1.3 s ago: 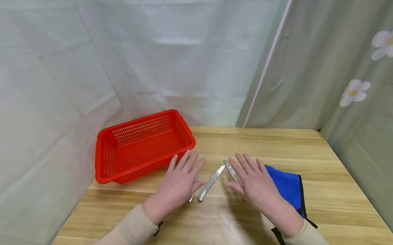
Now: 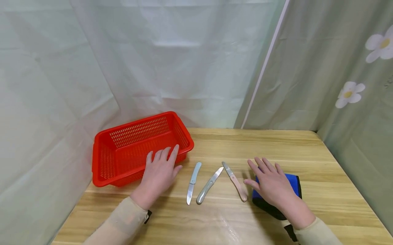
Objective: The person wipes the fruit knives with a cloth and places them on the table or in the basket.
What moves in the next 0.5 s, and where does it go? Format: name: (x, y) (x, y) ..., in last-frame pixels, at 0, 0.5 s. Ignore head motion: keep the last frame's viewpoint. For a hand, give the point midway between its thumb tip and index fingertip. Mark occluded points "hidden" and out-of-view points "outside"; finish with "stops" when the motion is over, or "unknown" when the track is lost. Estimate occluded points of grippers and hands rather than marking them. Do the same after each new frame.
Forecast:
right hand: (241, 172) (249, 175)

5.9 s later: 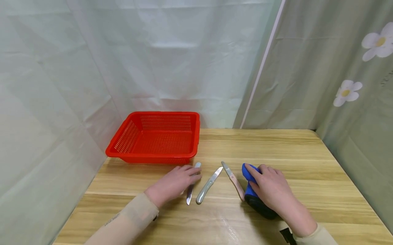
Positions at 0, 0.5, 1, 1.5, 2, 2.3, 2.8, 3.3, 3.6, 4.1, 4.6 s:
blue and black cloth: (258, 191) (257, 192) (257, 192) (257, 192) (255, 187) (252, 184) (247, 177) (238, 175) (234, 174) (228, 175) (229, 174)
fruit knife with light blue handle: (192, 184) (189, 186) (190, 186) (191, 185) (200, 175) (204, 166) (209, 163) (210, 161) (208, 160) stops
left hand: (187, 181) (184, 179) (179, 179) (179, 180) (186, 178) (188, 171) (197, 168) (198, 165) stops
right hand: (241, 175) (240, 176) (240, 176) (241, 176) (241, 170) (241, 167) (234, 161) (224, 161) (219, 160) (213, 162) (213, 162)

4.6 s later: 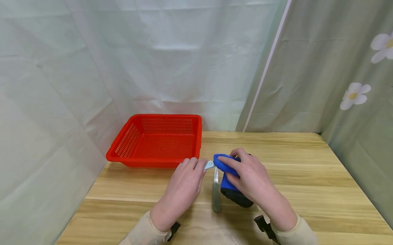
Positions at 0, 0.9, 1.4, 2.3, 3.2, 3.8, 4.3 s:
blue and black cloth: (232, 180) (241, 176) (247, 177) (233, 181) (233, 182) (241, 178) (247, 175)
right hand: (216, 167) (226, 161) (232, 160) (217, 167) (217, 168) (225, 162) (233, 157)

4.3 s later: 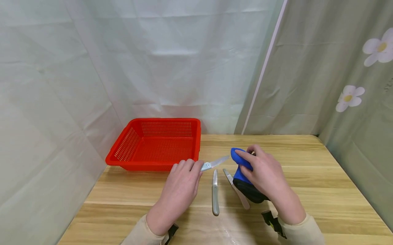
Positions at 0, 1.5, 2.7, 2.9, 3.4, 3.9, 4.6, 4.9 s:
blue and black cloth: (246, 176) (239, 179) (227, 187) (227, 186) (234, 182) (240, 179) (235, 179) (229, 182)
right hand: (232, 159) (225, 163) (210, 174) (211, 173) (218, 167) (225, 163) (221, 163) (213, 169)

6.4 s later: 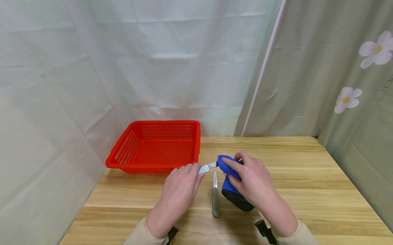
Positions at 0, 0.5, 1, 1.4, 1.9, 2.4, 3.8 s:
blue and black cloth: (234, 183) (237, 182) (241, 181) (242, 180) (242, 180) (243, 179) (239, 171)
fruit knife with light blue handle: (206, 168) (206, 168) (205, 167) (205, 167) (203, 167) (194, 163) (185, 136)
left hand: (196, 175) (196, 175) (195, 174) (194, 173) (192, 172) (183, 169) (173, 144)
right hand: (219, 168) (223, 166) (227, 164) (229, 163) (229, 163) (229, 162) (225, 155)

